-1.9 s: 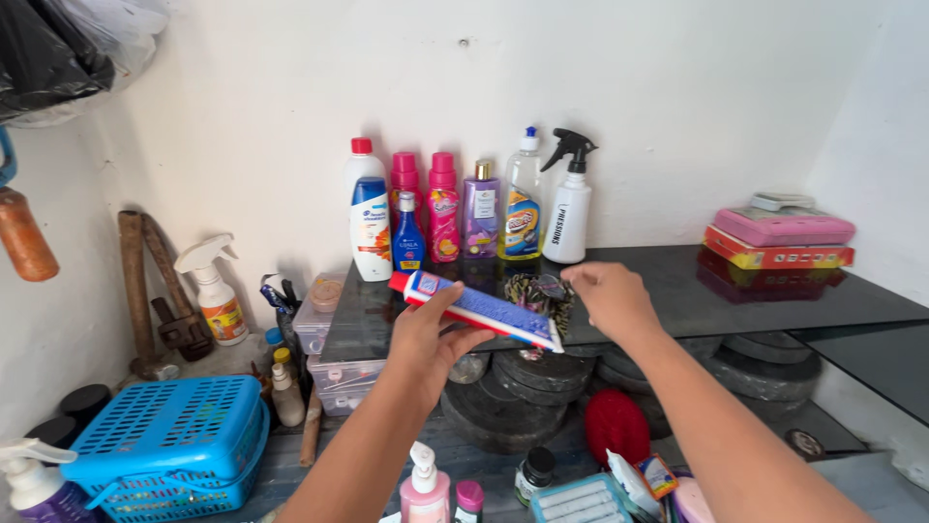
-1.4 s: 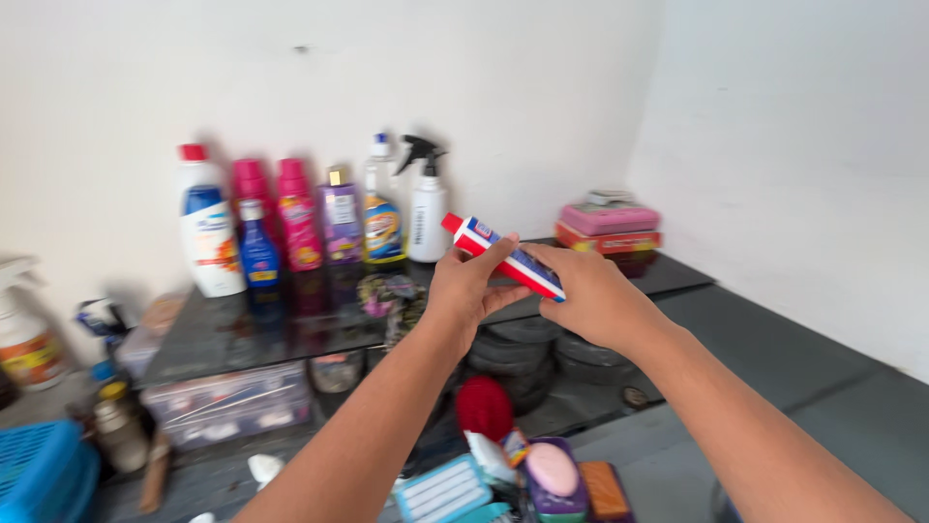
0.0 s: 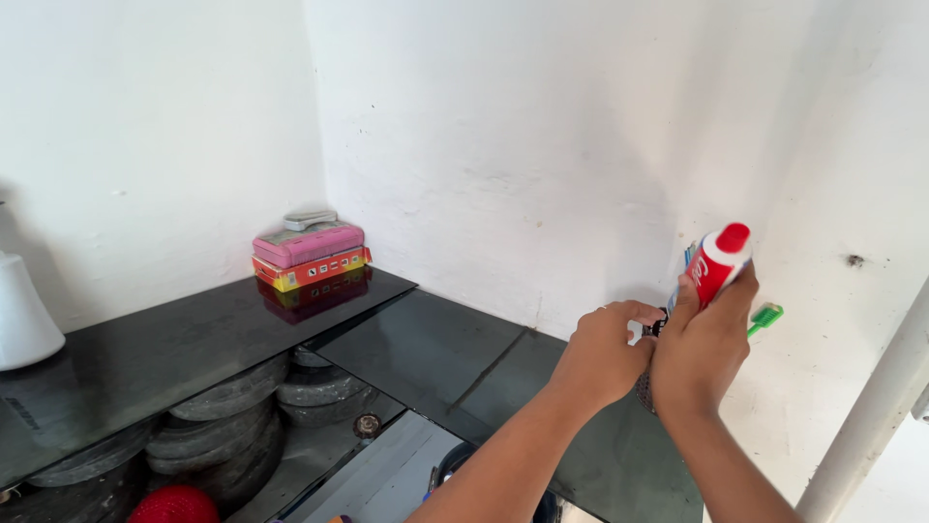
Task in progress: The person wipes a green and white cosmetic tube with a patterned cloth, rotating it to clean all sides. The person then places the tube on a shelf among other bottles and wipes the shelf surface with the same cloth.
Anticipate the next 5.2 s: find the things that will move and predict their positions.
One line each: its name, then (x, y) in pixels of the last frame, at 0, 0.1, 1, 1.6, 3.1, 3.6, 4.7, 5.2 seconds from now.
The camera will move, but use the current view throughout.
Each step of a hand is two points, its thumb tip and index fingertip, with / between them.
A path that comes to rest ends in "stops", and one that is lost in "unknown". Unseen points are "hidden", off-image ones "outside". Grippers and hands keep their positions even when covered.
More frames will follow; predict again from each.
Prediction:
red, white and blue toothpaste tube: (707, 283) (702, 274) (684, 278) (703, 325) hidden hidden hidden hidden
left hand: (655, 341)/(657, 314) (649, 340)/(655, 316) (628, 306)/(628, 288) (474, 341)/(483, 326) outside outside outside outside
right hand: (688, 276)/(745, 247) (684, 283)/(733, 252) (638, 304)/(626, 277) (501, 328)/(490, 318) outside (9, 454)/(26, 428) outside outside

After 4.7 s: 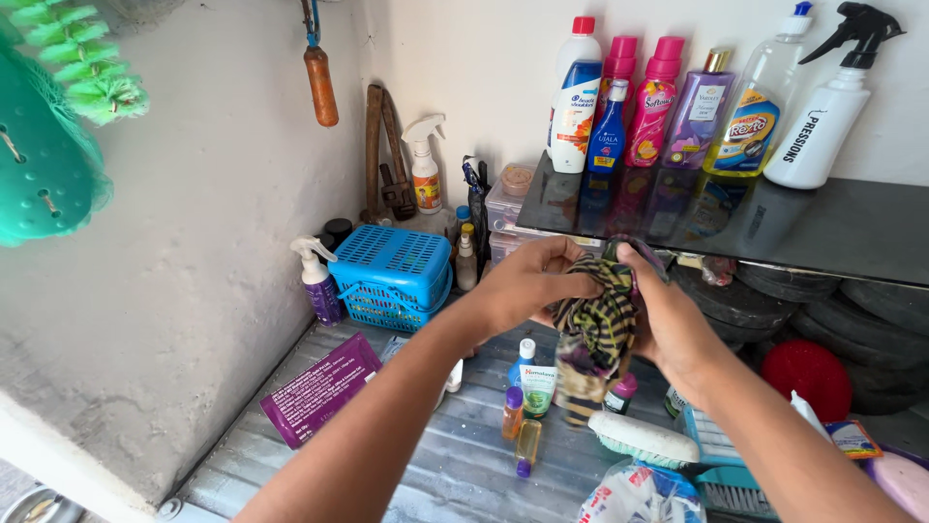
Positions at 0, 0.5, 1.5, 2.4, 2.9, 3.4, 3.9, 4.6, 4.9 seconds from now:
patterned striped cloth: (598, 327) (631, 374) (611, 437) (667, 492) (546, 343) (704, 471) (802, 329) (704, 347) (743, 366)
green and white cosmetic tube: (537, 389) (537, 389) (544, 381) (511, 331) (557, 317) (614, 316) (726, 285) (638, 287) (610, 287)
left hand: (594, 290)/(594, 273) (589, 317)/(583, 314) (525, 377)/(541, 351) (496, 297)/(481, 291) (566, 309)/(560, 319) (581, 274)/(584, 283) (680, 236)/(680, 252) (612, 247)/(615, 250) (555, 261)/(552, 266)
right hand: (626, 254)/(598, 272) (621, 313)/(616, 316) (623, 373)/(626, 369) (770, 471)/(741, 460) (582, 359)/(617, 326) (820, 415)/(776, 415) (781, 274)/(788, 276) (681, 310)/(691, 241) (747, 334)/(779, 268)

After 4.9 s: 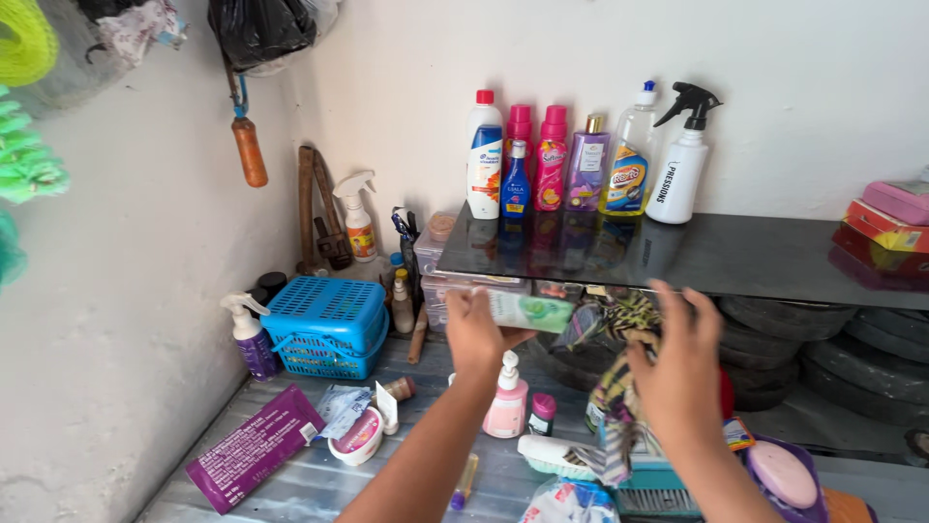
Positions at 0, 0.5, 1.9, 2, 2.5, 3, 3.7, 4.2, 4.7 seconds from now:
patterned striped cloth: (617, 363) (589, 375) (524, 316) (555, 352) (595, 359) (564, 394) (543, 364) (529, 389) (490, 441)
green and white cosmetic tube: (528, 311) (490, 302) (521, 274) (539, 279) (556, 262) (536, 288) (534, 300) (539, 308) (529, 334)
left hand: (482, 291)/(481, 296) (438, 275)/(439, 286) (490, 254)/(516, 251) (495, 251)/(519, 251) (518, 216)/(544, 227) (540, 263)/(551, 262) (528, 252)/(544, 260) (511, 260)/(549, 279) (503, 293)/(530, 325)
right hand: (635, 342)/(651, 286) (601, 315)/(618, 283) (551, 303)/(521, 247) (573, 293)/(555, 250) (612, 284)/(618, 242) (583, 334)/(581, 312) (542, 279)/(542, 253) (541, 263)/(541, 250) (529, 358)/(542, 338)

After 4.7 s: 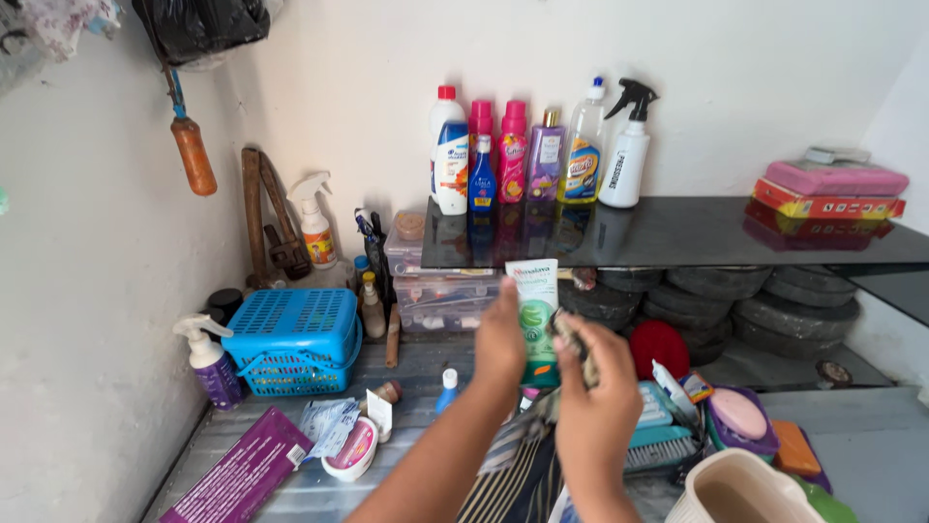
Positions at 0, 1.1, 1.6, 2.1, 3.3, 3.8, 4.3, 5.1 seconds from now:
patterned striped cloth: (537, 429) (698, 254) (667, 309) (699, 300) (674, 270) (682, 246) (568, 256) (516, 271)
green and white cosmetic tube: (534, 321) (615, 368) (607, 310) (654, 266) (632, 287) (585, 249) (538, 271) (496, 279)
left hand: (507, 283)/(531, 312) (608, 322)/(617, 339) (601, 287)/(599, 290) (618, 266)/(634, 266) (611, 249)/(613, 273) (561, 247)/(564, 250) (534, 246)/(545, 252) (489, 254)/(505, 256)
right hand: (562, 343)/(570, 322) (738, 201)/(753, 201) (645, 320)/(655, 285) (687, 315)/(692, 274) (661, 262)/(661, 249) (677, 235)/(680, 201) (557, 267)/(560, 237) (516, 278)/(504, 243)

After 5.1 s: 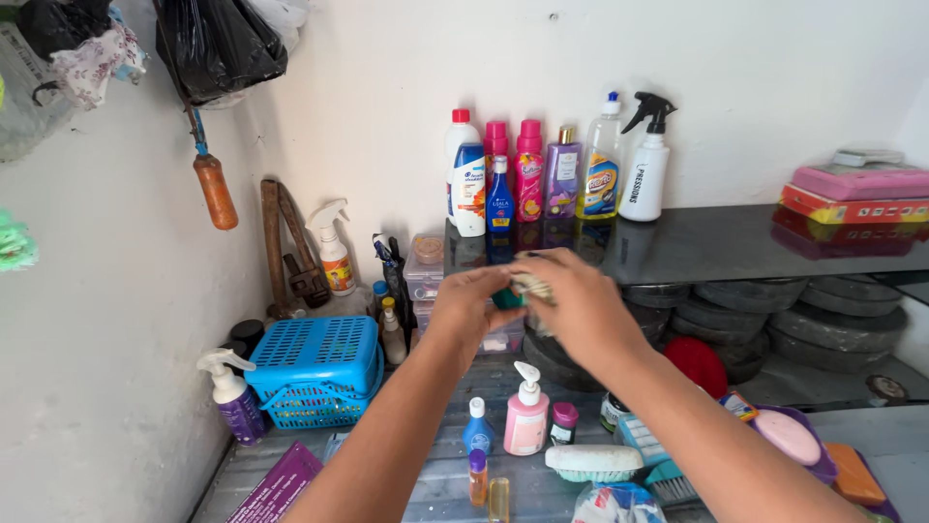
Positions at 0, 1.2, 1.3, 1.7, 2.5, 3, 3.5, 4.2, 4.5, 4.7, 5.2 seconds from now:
patterned striped cloth: (533, 288) (707, 275) (762, 261) (710, 285) (739, 297) (754, 285) (751, 270) (714, 259) (703, 259) (696, 241) (662, 246)
green and white cosmetic tube: (511, 295) (662, 284) (689, 284) (742, 274) (741, 272) (700, 297) (702, 296) (661, 273) (724, 243) (651, 257) (625, 270)
left hand: (503, 270)/(519, 271) (640, 277)/(651, 272) (647, 284)/(656, 280) (669, 290)/(684, 290) (688, 284)/(694, 284) (680, 284)/(687, 287) (679, 287)/(684, 285) (652, 258)/(660, 258) (668, 253)/(668, 249) (633, 266)/(632, 262) (601, 271)/(602, 265)
right hand: (532, 295)/(519, 259) (701, 284)/(694, 247) (748, 257)/(755, 227) (701, 302)/(695, 269) (740, 318)/(726, 278) (743, 295)/(733, 258) (739, 276)/(736, 243) (706, 267)/(704, 236) (695, 263)/(699, 236) (688, 245)/(690, 222) (656, 244)/(655, 223)

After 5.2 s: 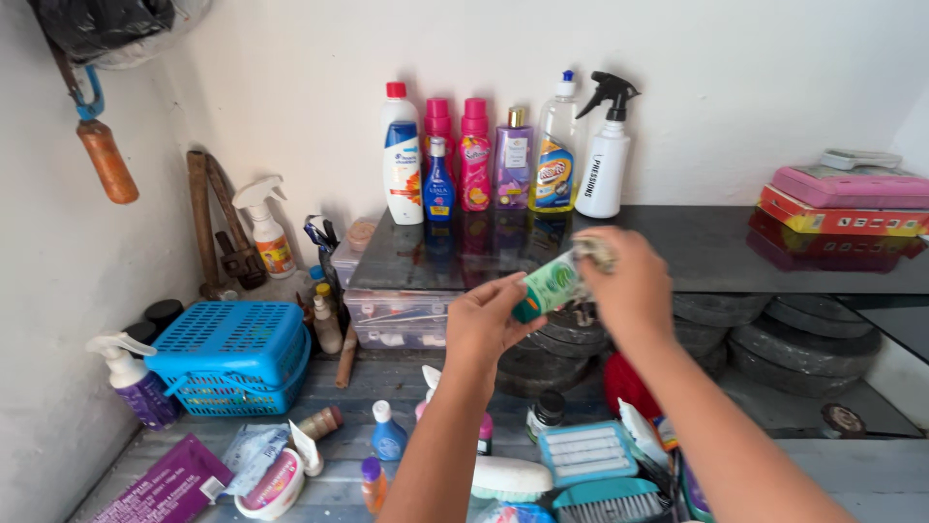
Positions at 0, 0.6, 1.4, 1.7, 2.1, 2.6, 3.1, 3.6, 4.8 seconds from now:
patterned striped cloth: (592, 261) (557, 270) (599, 325) (627, 320) (590, 316) (566, 311) (553, 290) (519, 288) (550, 306)
green and white cosmetic tube: (552, 285) (516, 307) (558, 279) (588, 282) (586, 277) (605, 272) (523, 293) (494, 298) (517, 270)
left hand: (522, 285)/(530, 277) (484, 294)/(496, 295) (515, 282)/(515, 275) (545, 291)/(544, 284) (550, 286)/(542, 276) (524, 300)/(534, 293) (502, 277)/(509, 276) (461, 281)/(462, 266) (468, 283)/(479, 270)
right hand: (586, 259)/(587, 235) (544, 269)/(553, 243) (600, 313)/(611, 305) (628, 302)/(644, 285) (573, 322)/(587, 287) (563, 324)/(559, 287) (552, 285)/(547, 256) (517, 283)/(516, 259) (566, 279)/(572, 282)

